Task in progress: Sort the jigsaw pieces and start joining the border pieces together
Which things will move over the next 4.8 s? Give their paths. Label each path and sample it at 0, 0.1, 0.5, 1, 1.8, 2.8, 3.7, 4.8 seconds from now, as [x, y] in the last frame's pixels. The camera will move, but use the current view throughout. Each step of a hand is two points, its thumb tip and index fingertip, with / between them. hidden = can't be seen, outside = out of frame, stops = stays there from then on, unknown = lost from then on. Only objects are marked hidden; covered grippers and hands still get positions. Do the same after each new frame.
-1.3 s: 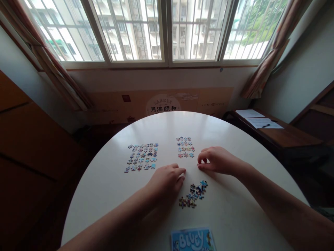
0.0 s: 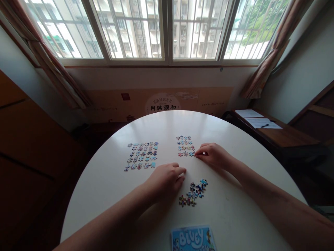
orange-brown jigsaw piece: [183, 201] [183, 201] [183, 201] [183, 201] [182, 186] [182, 160] stops
brown patterned jigsaw piece: [192, 202] [192, 202] [192, 202] [192, 202] [192, 202] [192, 202] [192, 202] [182, 170]
left hand: [183, 178]/[186, 176] [183, 178]/[186, 176] [183, 178]/[186, 176] [182, 192]/[177, 193] [177, 187]/[184, 192] [177, 167]/[183, 163] [173, 192]/[172, 201] [180, 180]/[181, 176]
right hand: [197, 156]/[195, 157] [197, 156]/[194, 158] [198, 155]/[195, 157] [201, 157]/[199, 159] [196, 179]/[194, 184] [199, 169]/[196, 172] [199, 190]/[187, 199] [190, 162]/[186, 162]

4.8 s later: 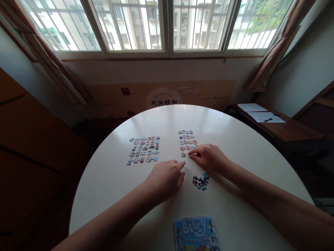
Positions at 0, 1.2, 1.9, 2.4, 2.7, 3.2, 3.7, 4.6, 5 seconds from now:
navy and white jigsaw piece: hidden [204, 175] [203, 163] [204, 162] [205, 161] [198, 156] [195, 154] stops
black patterned jigsaw piece: hidden hidden hidden hidden hidden [195, 178] [195, 178] [194, 174] [193, 166]
bright blue jigsaw piece: [206, 176] [206, 176] [206, 176] [206, 176] [206, 176] [206, 176] [206, 176] [208, 165] [207, 161]
left hand: [182, 174]/[183, 169] [182, 174]/[184, 169] [183, 172]/[186, 167] [182, 171]/[186, 168] [182, 170]/[190, 169] [184, 174]/[193, 173] [181, 171]/[189, 169] [183, 177]/[192, 177] [183, 172]/[191, 166]
right hand: [192, 156]/[188, 156] [208, 182]/[202, 181] [204, 164]/[200, 166] [208, 156]/[210, 159] [209, 164]/[203, 167] [202, 158]/[198, 160] [198, 155]/[196, 157] [213, 167]/[209, 167] [211, 162]/[207, 163]

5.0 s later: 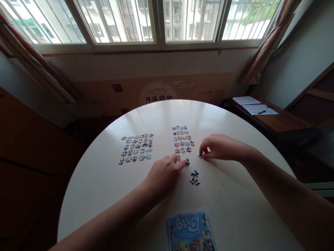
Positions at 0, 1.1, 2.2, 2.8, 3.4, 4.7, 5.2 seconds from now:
bright blue jigsaw piece: [200, 156] [195, 150] stops
dark blue jigsaw piece: [195, 174] [195, 174] [195, 174] [196, 173] [195, 161] [191, 158] [191, 158]
left hand: [177, 168]/[185, 162] [175, 168]/[185, 162] [175, 171]/[185, 166] [174, 168]/[184, 165] [179, 177]/[178, 184] [180, 166]/[182, 159] [182, 166]/[185, 161]
right hand: [205, 157]/[201, 158] [198, 151]/[196, 150] [195, 151]/[193, 150] [197, 169]/[194, 170] [201, 161]/[195, 168] [200, 157]/[199, 160] [201, 161]/[197, 165]

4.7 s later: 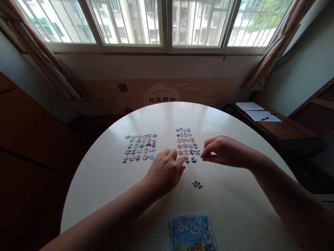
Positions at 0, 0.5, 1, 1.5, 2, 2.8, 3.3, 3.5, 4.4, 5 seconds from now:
blue multicoloured jigsaw piece: [197, 184] [197, 184] [197, 184] [205, 166] [203, 163] [201, 160] stops
left hand: [183, 167]/[185, 160] [185, 167]/[188, 163] [184, 167]/[185, 163] [184, 172]/[187, 168] [191, 175]/[193, 167] [191, 174]/[192, 168] [191, 176]/[192, 172] [189, 177]/[193, 173] [193, 213]/[181, 202] [193, 223]/[195, 222]
right hand: [204, 160]/[202, 162] [204, 163]/[200, 167] [202, 184]/[196, 189] [210, 165]/[203, 169] [209, 164]/[207, 167] [206, 162]/[206, 164] [205, 162]/[205, 164] [205, 150]/[210, 152] [205, 133]/[207, 141] [203, 134]/[206, 140]

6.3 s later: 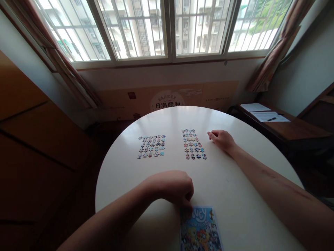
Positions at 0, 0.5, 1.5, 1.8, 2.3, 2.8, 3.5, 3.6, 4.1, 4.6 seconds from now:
turquoise jigsaw piece: hidden hidden hidden hidden hidden hidden hidden hidden [179, 162] [188, 170]
left hand: [189, 212]/[183, 208] [180, 178]/[173, 179] [159, 148]/[161, 150] [155, 142]/[156, 143] [141, 129]/[142, 129] [132, 133]/[134, 131] [161, 142]/[165, 141] [166, 143]/[169, 142] [173, 162]/[177, 169] [183, 170]/[185, 173]

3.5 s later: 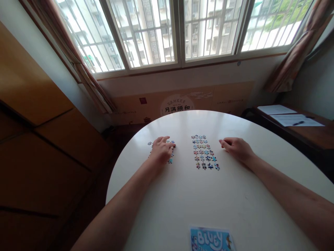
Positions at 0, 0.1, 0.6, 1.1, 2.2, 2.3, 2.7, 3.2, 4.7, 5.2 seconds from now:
turquoise jigsaw piece: hidden hidden [189, 169] [199, 179] [206, 178] [207, 178] [207, 178] [206, 178] stops
left hand: [170, 147]/[175, 146] [175, 148]/[179, 147] [183, 170]/[187, 177] [194, 179]/[197, 183] [200, 177]/[198, 183] [200, 177]/[198, 184] [200, 177]/[198, 181] [200, 179]/[200, 182] [205, 189]/[201, 191] [164, 151]/[163, 154]
right hand: [220, 141]/[224, 149] [220, 141]/[224, 149] [220, 140]/[224, 148] [220, 140]/[224, 148] [226, 135]/[227, 143] [226, 134]/[227, 142] [226, 137]/[227, 145] [228, 136]/[230, 146] [219, 189]/[214, 187] [218, 188]/[213, 191]

